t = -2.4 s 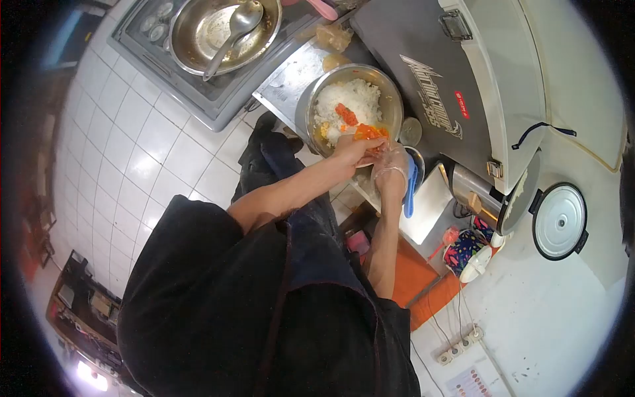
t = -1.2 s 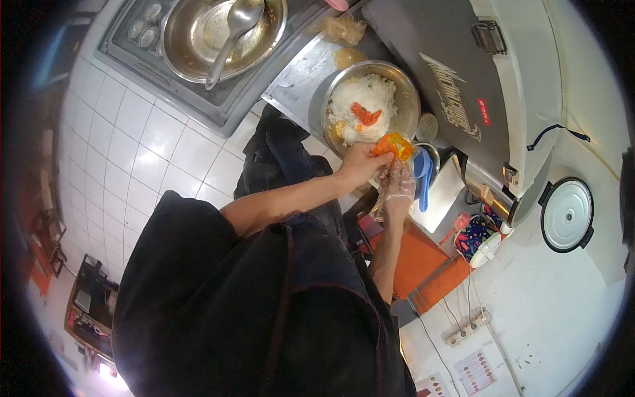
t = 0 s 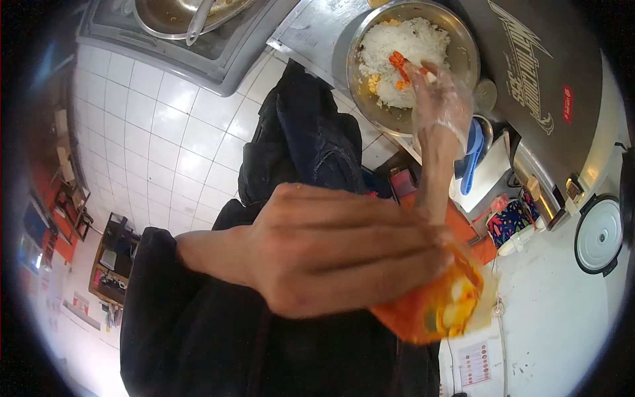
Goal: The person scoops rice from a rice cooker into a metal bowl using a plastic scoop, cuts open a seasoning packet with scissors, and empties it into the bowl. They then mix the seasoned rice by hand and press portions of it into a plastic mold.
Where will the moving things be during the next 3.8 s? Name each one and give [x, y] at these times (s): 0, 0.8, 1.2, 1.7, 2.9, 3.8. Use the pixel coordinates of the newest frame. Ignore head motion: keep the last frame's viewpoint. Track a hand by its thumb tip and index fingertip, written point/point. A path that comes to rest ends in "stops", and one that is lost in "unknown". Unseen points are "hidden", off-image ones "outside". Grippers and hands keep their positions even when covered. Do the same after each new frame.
orange seasoning packet: [437, 296] [340, 107] [351, 98] [395, 98] [431, 118] [427, 110]
left hand: [406, 283]/[437, 255] [325, 120]/[335, 100] [335, 110]/[340, 90] [371, 109]/[374, 88] [422, 128]/[422, 137] [446, 122]/[443, 120]
right hand: [416, 72]/[428, 68] [450, 80]/[443, 80] [486, 142]/[481, 131] [422, 229]/[425, 227] [415, 140]/[401, 135] [418, 141]/[412, 132]

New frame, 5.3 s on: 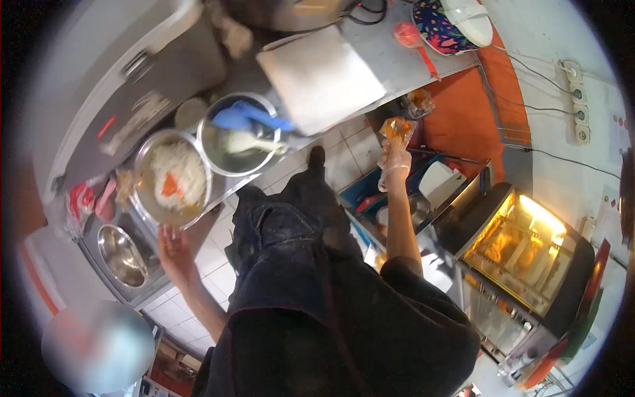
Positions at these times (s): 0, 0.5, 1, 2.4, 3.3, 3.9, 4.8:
orange seasoning packet: [397, 130] [442, 91] hidden hidden hidden hidden hidden
left hand: [159, 239]/[160, 225] [207, 228]/[202, 220] [210, 238]/[205, 247] [169, 226]/[160, 221] [172, 222]/[162, 216] [168, 225]/[161, 218] [166, 223]/[162, 218]
right hand: [392, 140]/[385, 144] [438, 109]/[430, 113] [211, 193]/[192, 176] [188, 182]/[181, 176] [168, 183]/[166, 172] [178, 173]/[178, 171] [172, 195]/[169, 197]

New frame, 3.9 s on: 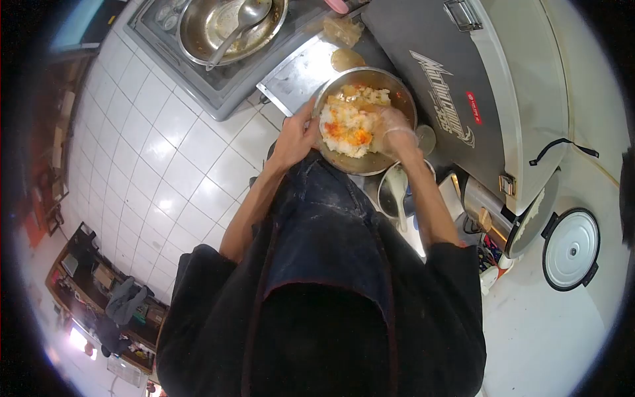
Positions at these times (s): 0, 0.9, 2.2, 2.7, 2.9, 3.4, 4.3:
left hand: [316, 120]/[316, 100] [319, 117]/[313, 99] [318, 129]/[313, 110] [323, 108]/[316, 92] [318, 112]/[315, 103] [312, 115]/[306, 111] [308, 121]/[302, 117]
right hand: [371, 125]/[366, 116] [345, 115]/[338, 107] [346, 119]/[370, 89] [369, 123]/[366, 109] [359, 123]/[353, 113] [344, 126]/[346, 106] [366, 125]/[360, 109]

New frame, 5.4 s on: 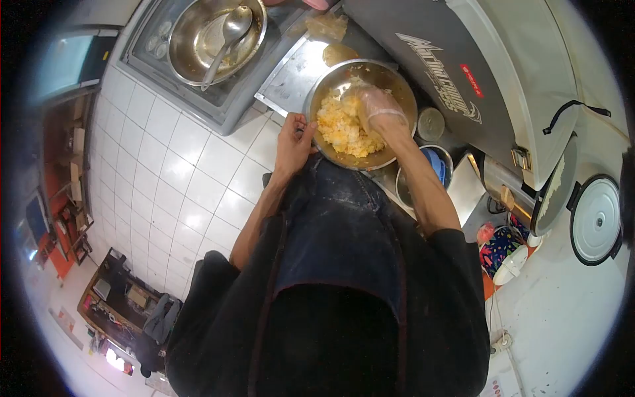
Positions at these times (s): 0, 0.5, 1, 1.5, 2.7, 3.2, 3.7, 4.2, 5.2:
right hand: [365, 112]/[352, 91] [362, 113]/[346, 100] [356, 107]/[343, 86] [363, 106]/[350, 86] [347, 107]/[345, 94] [335, 102]/[338, 94] [343, 124]/[336, 114] [352, 110]/[341, 102] [367, 124]/[359, 109]

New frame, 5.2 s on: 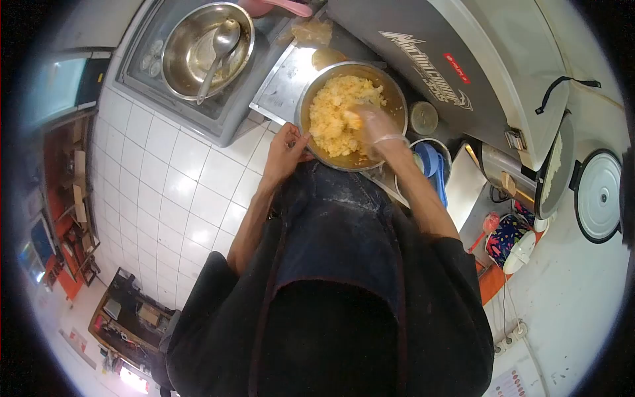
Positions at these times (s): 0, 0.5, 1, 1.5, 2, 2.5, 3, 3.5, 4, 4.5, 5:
left hand: [308, 133]/[301, 137] [312, 138]/[306, 144] [315, 137]/[310, 144] [310, 135]/[307, 139] [312, 136]/[309, 141] [313, 136]/[309, 140] [310, 135]/[307, 141] [311, 137]/[308, 145] [323, 151]/[319, 149] [311, 139]/[304, 127] [308, 132]/[297, 112]
right hand: [361, 124]/[351, 110] [365, 121]/[365, 102] [356, 98]/[367, 91] [361, 132]/[347, 112] [355, 108]/[356, 90] [347, 106]/[363, 98] [357, 120]/[342, 111] [352, 107]/[345, 88] [365, 116]/[362, 80] [363, 104]/[365, 105] [349, 103]/[360, 84]

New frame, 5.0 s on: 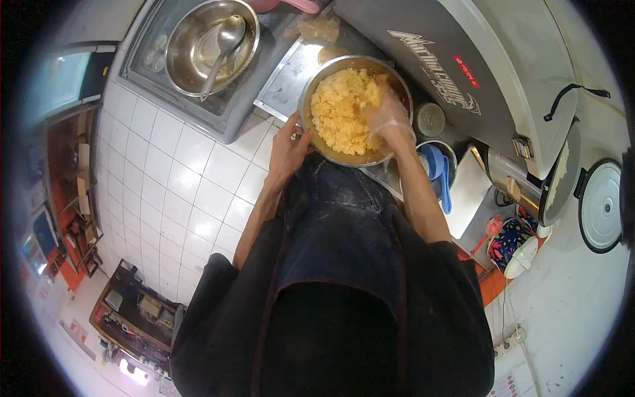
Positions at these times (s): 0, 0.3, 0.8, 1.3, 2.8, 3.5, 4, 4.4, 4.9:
metal mixing bowl of rice: [356, 111] [356, 117] [357, 117] stops
left hand: [312, 131]/[302, 111] [310, 132]/[301, 111] [309, 129]/[302, 112] [310, 130]/[304, 111] [312, 131]/[304, 117] [316, 140]/[310, 127] [317, 137]/[310, 124] [316, 135]/[311, 121] [315, 131]/[308, 118]
right hand: [355, 102]/[367, 83] [344, 115]/[351, 104] [360, 141]/[345, 126] [342, 127]/[330, 111] [352, 149]/[374, 116] [353, 110]/[341, 113] [334, 130]/[346, 107] [352, 124]/[357, 106] [331, 118]/[343, 102]

